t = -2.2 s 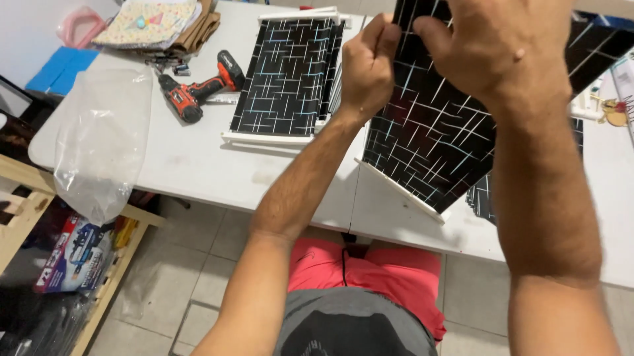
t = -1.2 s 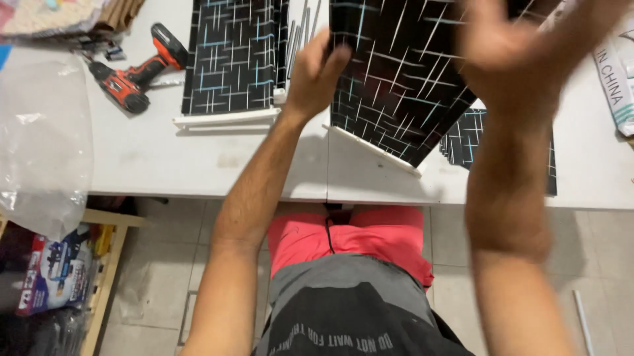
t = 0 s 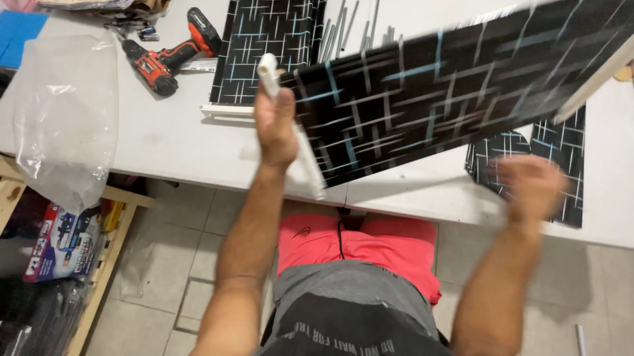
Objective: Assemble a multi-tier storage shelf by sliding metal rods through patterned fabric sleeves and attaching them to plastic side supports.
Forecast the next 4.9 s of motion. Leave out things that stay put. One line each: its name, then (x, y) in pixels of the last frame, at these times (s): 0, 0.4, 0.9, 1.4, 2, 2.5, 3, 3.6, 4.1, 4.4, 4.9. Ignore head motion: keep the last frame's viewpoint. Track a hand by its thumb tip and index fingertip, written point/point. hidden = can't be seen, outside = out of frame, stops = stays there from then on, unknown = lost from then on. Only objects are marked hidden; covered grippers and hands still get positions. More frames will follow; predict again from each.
black patterned shelf tier with white supports: (436, 99) (428, 199) (405, 272) (387, 268) (387, 266) (408, 250) (411, 249) (415, 194) (418, 190) (422, 159) (237, 63)
left hand: (285, 95)/(285, 76) (274, 165)/(287, 145) (275, 217)/(263, 223) (281, 229)/(257, 233) (290, 228)/(265, 229) (295, 212)/(295, 191) (274, 234)/(293, 256) (272, 205)/(302, 218) (274, 213)/(304, 201) (285, 188)/(284, 192) (255, 99)/(256, 104)
right hand: (510, 163)/(510, 167) (596, 201)/(598, 211) (595, 308)/(560, 273) (557, 246)/(556, 274) (552, 243)/(553, 268) (577, 258)/(549, 239) (510, 275)/(497, 267) (560, 252)/(533, 242) (583, 247)/(555, 230) (544, 216)/(545, 203) (455, 203)/(454, 198)

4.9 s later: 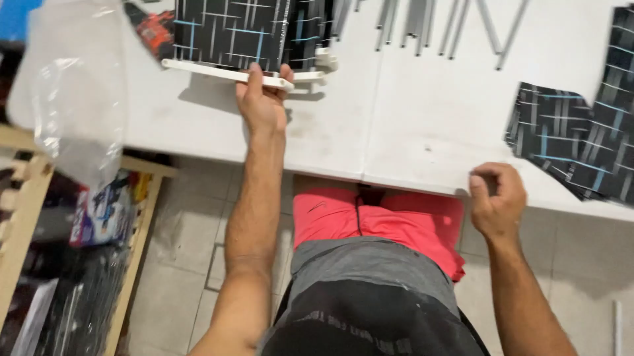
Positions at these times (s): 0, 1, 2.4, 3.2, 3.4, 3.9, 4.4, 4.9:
black patterned shelf tier with white supports: (233, 25) outside stops
left hand: (252, 67)/(254, 73) (346, 150)/(347, 151) (442, 77)/(433, 88) (442, 83)/(431, 90) stops
right hand: (476, 177)/(476, 172) (528, 143)/(537, 143) (421, 35)/(396, 52) stops

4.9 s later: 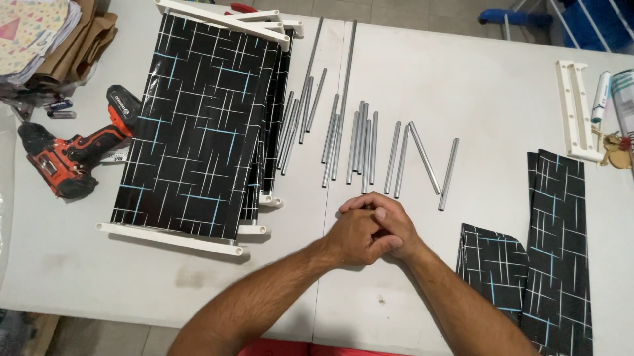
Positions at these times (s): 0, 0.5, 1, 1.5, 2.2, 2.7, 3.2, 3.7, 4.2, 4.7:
long metal rod: (349, 73) (349, 73) (349, 73) (349, 73) (349, 73) (349, 73) (349, 73) (351, 95) (328, 97) (458, 173)
left hand: (398, 242)/(383, 242) (399, 242)/(383, 243) (399, 243)/(384, 242) (398, 243)/(385, 242) (398, 244)/(385, 242) (395, 246)/(383, 242) (361, 188)/(348, 159) (343, 180)/(337, 177) (339, 187)/(334, 162) (396, 246)/(386, 242)
right hand: (376, 207)/(350, 208) (376, 207)/(349, 208) (376, 208)/(351, 209) (376, 207)/(351, 208) (377, 206)/(350, 209) (375, 207)/(349, 207) (371, 204)/(377, 186) (364, 209)/(367, 192) (364, 208)/(366, 195) (446, 186)/(437, 177)

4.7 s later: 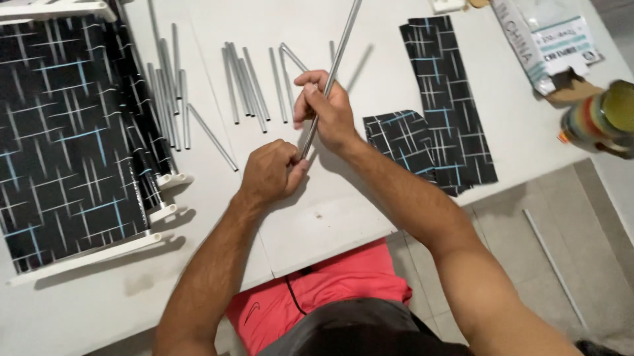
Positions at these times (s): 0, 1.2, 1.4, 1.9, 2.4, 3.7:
long metal rod: (334, 71) (592, 49) (577, 46) (355, 115) (343, 87) (297, 147)
black patterned fabric sleeve with gray backing: (451, 99) (476, 79) (467, 63) (288, 187) (299, 157) (305, 208)
left hand: (303, 163)/(293, 163) (306, 173)/(304, 176) (317, 180)/(314, 162) (281, 261)/(272, 262) (319, 247)/(315, 216) (324, 253)/(319, 227)
right hand: (307, 86)/(300, 82) (563, 49)/(570, 72) (546, 34)/(549, 66) (362, 195)/(365, 195) (361, 139)/(364, 138) (340, 183)/(343, 171)

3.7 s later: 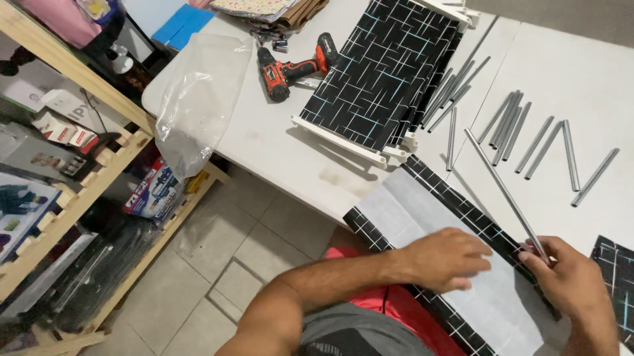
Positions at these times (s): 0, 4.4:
long metal rod: (507, 198) (594, 234)
left hand: (464, 284)/(483, 263) (563, 284)/(578, 290)
right hand: (527, 252)/(535, 248) (603, 301)/(601, 312)

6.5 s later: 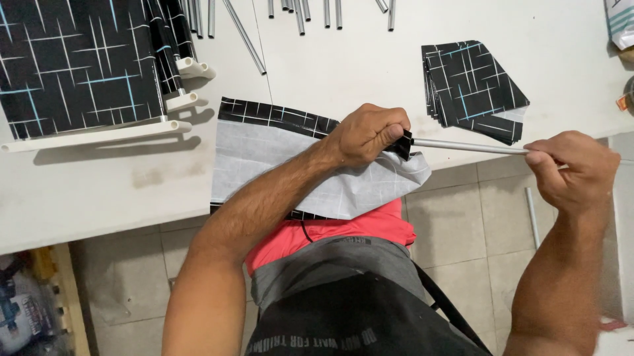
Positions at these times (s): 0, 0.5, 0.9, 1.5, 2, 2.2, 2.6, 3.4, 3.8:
long metal rod: (515, 151) (515, 150) (516, 151) (518, 150) (521, 145) (521, 142) (534, 142) (517, 141) (514, 150)
black patterned fabric sleeve with gray backing: (317, 161) (316, 161) (316, 162) (316, 161) (316, 162) (317, 164) (312, 181) (324, 207) (322, 213)
left hand: (402, 128)/(402, 141) (402, 129)/(401, 143) (404, 129)/(403, 144) (404, 128)/(398, 141) (410, 138)/(412, 135) (412, 136)/(411, 131) (428, 136)/(415, 131) (379, 143)/(390, 151) (414, 151)/(393, 160)
right hand: (529, 147)/(528, 154) (531, 146)/(531, 153) (532, 147)/(531, 153) (536, 145)/(543, 162) (550, 147)/(572, 145) (564, 146)/(586, 146) (592, 152)/(612, 149) (551, 149)/(578, 144) (547, 155)/(574, 154)

